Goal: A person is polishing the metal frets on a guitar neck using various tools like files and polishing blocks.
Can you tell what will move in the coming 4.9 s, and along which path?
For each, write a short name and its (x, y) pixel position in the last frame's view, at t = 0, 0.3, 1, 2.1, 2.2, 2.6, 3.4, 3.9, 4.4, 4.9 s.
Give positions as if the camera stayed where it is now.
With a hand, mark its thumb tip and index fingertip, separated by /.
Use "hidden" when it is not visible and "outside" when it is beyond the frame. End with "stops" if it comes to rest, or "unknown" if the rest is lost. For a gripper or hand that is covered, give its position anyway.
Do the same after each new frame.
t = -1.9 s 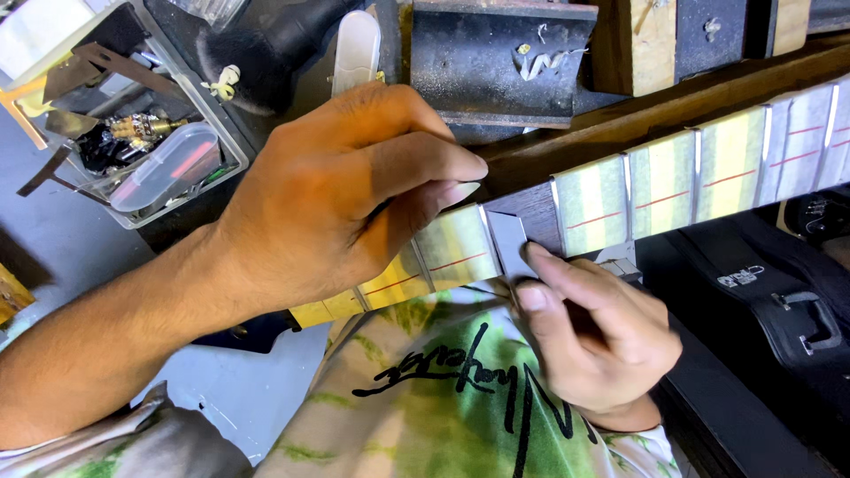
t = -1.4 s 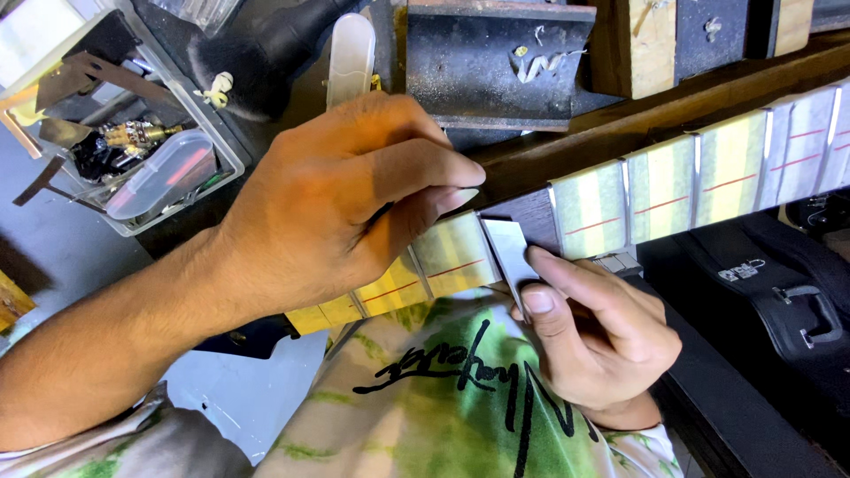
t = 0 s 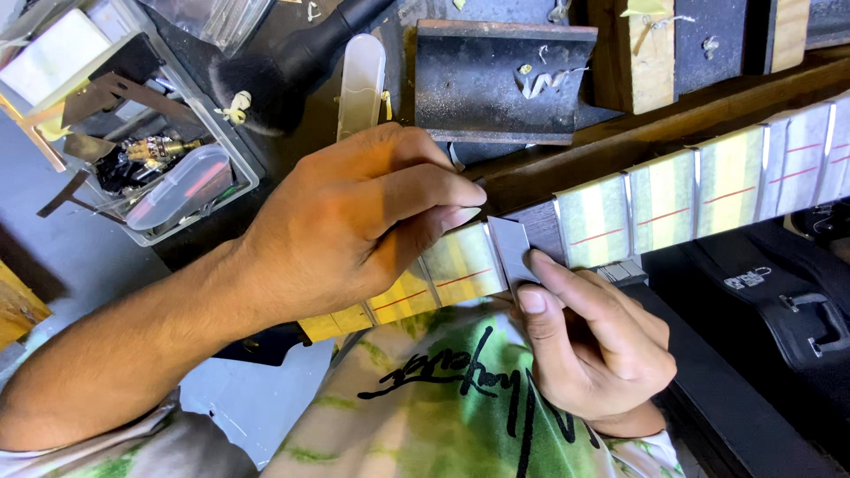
steel utility blade: (513, 256) (511, 256) (514, 258) (511, 265) (513, 268) (516, 270) (539, 272) (637, 294) (616, 275) (576, 262)
left hand: (460, 211)/(475, 197) (459, 211)/(475, 199) (459, 204)/(474, 198) (456, 212)/(476, 206) (457, 215)/(476, 207) (451, 209)/(473, 203) (447, 229)/(479, 206) (464, 238)/(484, 216) (537, 268)/(521, 63) (549, 353)/(567, 237)
right hand: (527, 284)/(540, 259) (521, 286)/(537, 260) (531, 289)/(543, 262) (525, 294)/(538, 271) (529, 297)/(541, 271) (531, 300)/(544, 278) (548, 306)/(567, 279) (656, 321)/(658, 308) (636, 295)/(644, 279) (596, 278)/(592, 263)

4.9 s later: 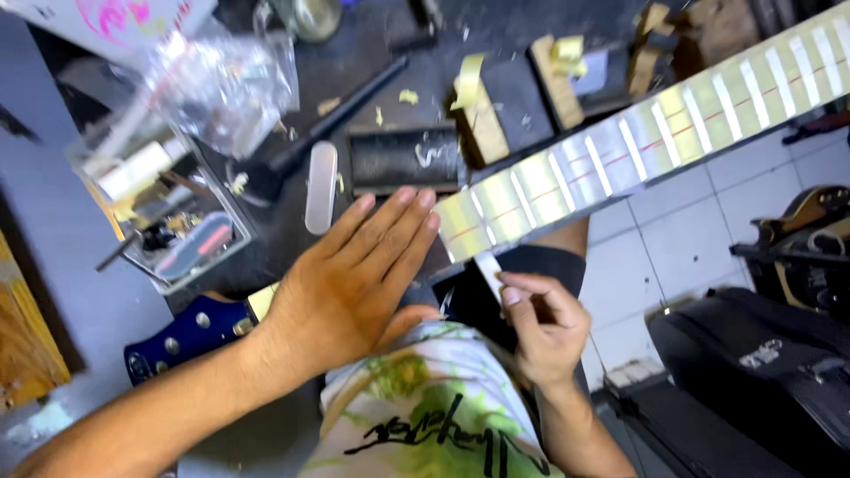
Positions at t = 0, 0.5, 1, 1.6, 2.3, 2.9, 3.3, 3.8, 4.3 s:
steel utility blade: (491, 276) (483, 271) (475, 264) stops
left hand: (447, 315)/(435, 218) (453, 326)/(449, 236) (443, 318)/(438, 230) (443, 312)/(445, 234) (438, 303)/(440, 243) (461, 344)/(466, 276) (467, 314)/(447, 232) (435, 309)/(397, 220) (325, 263)/(306, 208)
right hand: (510, 288)/(506, 277) (479, 281)/(478, 254) (487, 282)/(487, 245) (494, 279)/(488, 247) (491, 283)/(489, 247) (507, 288)/(506, 252) (557, 273)/(555, 250) (536, 73)/(543, 43) unknown

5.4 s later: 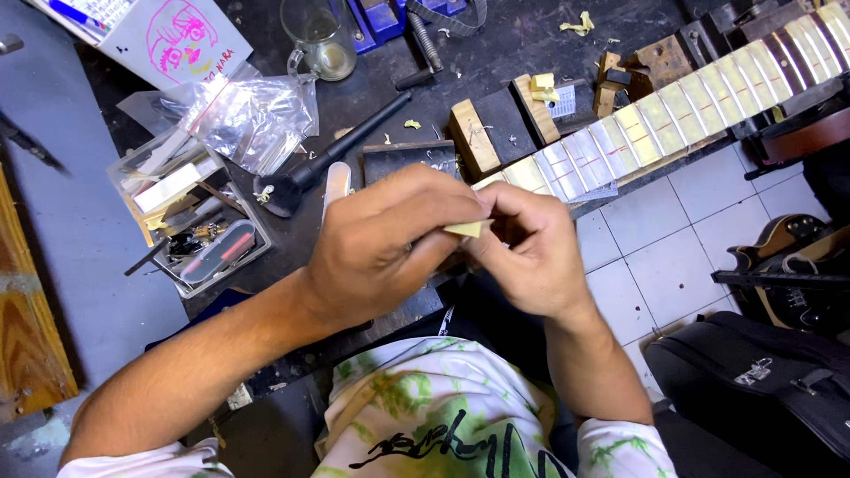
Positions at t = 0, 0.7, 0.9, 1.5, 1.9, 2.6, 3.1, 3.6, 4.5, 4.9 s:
narrow yellow masking tape strip: (466, 228) (439, 238) (437, 235) (440, 235) (441, 237) (440, 232) (448, 243) stops
wider yellow masking tape strip: (543, 88) (543, 88) (543, 88) (543, 88) (543, 88) (543, 88) (543, 88) (546, 87) (477, 206) (429, 183)
left hand: (470, 218)/(481, 216) (436, 202)/(426, 213) (429, 196)/(421, 209) (430, 194)/(421, 209) (433, 194)/(422, 211) (433, 188)/(417, 210) (461, 257)/(417, 225) (479, 277)/(415, 228) (462, 205)/(466, 165) (428, 185)/(437, 157)
right hand: (459, 226)/(471, 235) (451, 267)/(444, 285) (451, 264)/(439, 283) (455, 266)/(443, 284) (456, 265)/(445, 283) (454, 259)/(447, 283) (525, 262)/(518, 284) (559, 84)/(587, 76) (478, 197)/(484, 187) (423, 213)/(454, 144)

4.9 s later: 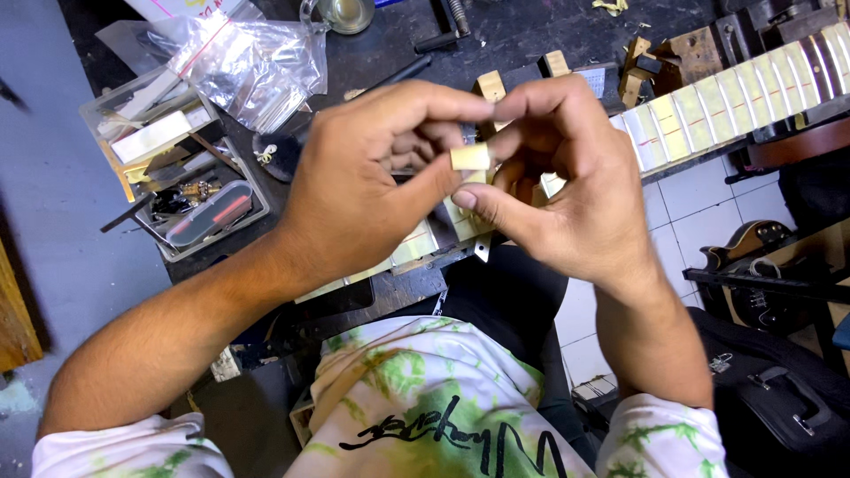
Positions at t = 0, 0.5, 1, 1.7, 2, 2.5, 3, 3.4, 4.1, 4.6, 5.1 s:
wider yellow masking tape strip: (470, 158) (455, 186) (450, 203) (437, 215) stops
left hand: (471, 160)/(488, 129) (440, 155)/(447, 172) (439, 166)/(436, 181) (434, 182)/(420, 198) (431, 181)/(422, 198) (431, 179)/(421, 196) (430, 177)/(422, 196) (431, 179)/(419, 201) (438, 181)/(422, 178) (460, 242)/(438, 185) (472, 238)/(454, 178)
right hand: (457, 191)/(502, 116) (468, 202)/(473, 200) (473, 242)/(467, 255) (449, 248)/(446, 266) (449, 249)/(448, 266) (450, 252)/(450, 268) (450, 253)/(451, 269) (449, 256)/(458, 275) (446, 269)/(446, 289) (463, 277)/(466, 301) (469, 281)/(469, 305)

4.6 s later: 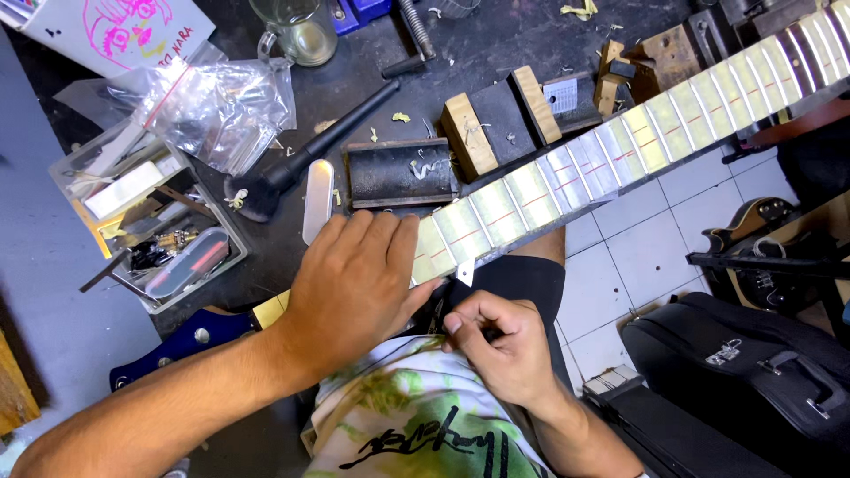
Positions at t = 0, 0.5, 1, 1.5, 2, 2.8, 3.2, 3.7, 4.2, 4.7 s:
left hand: (439, 278)/(410, 226) (449, 276)/(425, 219) (445, 382)/(465, 335) (502, 392)/(488, 419) (502, 376)/(514, 420) (430, 328)/(418, 285) (416, 295)/(418, 244) (417, 312)/(428, 267) (427, 284)/(408, 233) (435, 320)/(432, 284)
right hand: (446, 315)/(451, 339) (451, 320)/(454, 343) (469, 408)/(464, 415) outside outside outside outside outside outside outside

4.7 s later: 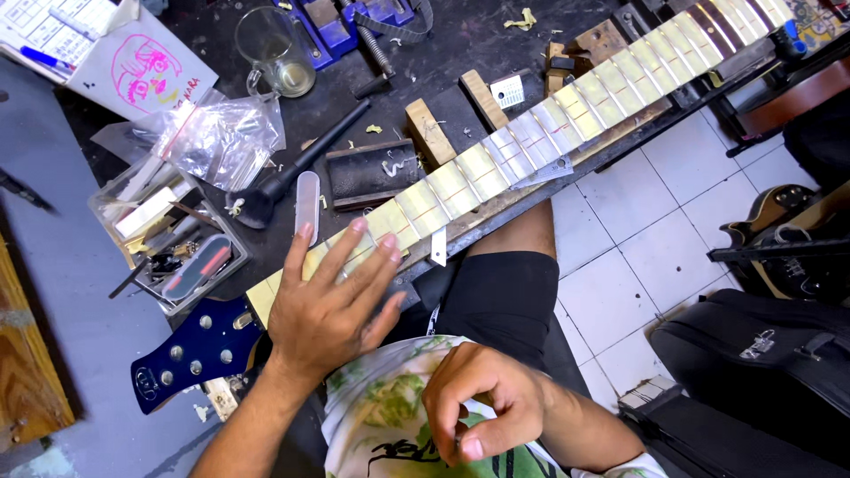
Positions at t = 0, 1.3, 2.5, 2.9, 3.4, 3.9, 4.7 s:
left hand: (404, 292)/(398, 258) (409, 248)/(370, 215) (317, 307)/(309, 268) (293, 298)/(319, 263) (311, 300)/(306, 264) (314, 303)/(310, 264) (302, 294)/(307, 262)
right hand: (457, 448)/(449, 455) (426, 439)/(421, 450) (440, 312)/(444, 320) (413, 291)/(414, 299) (372, 297)/(360, 279) (356, 283)/(350, 293) (371, 292)/(378, 301)

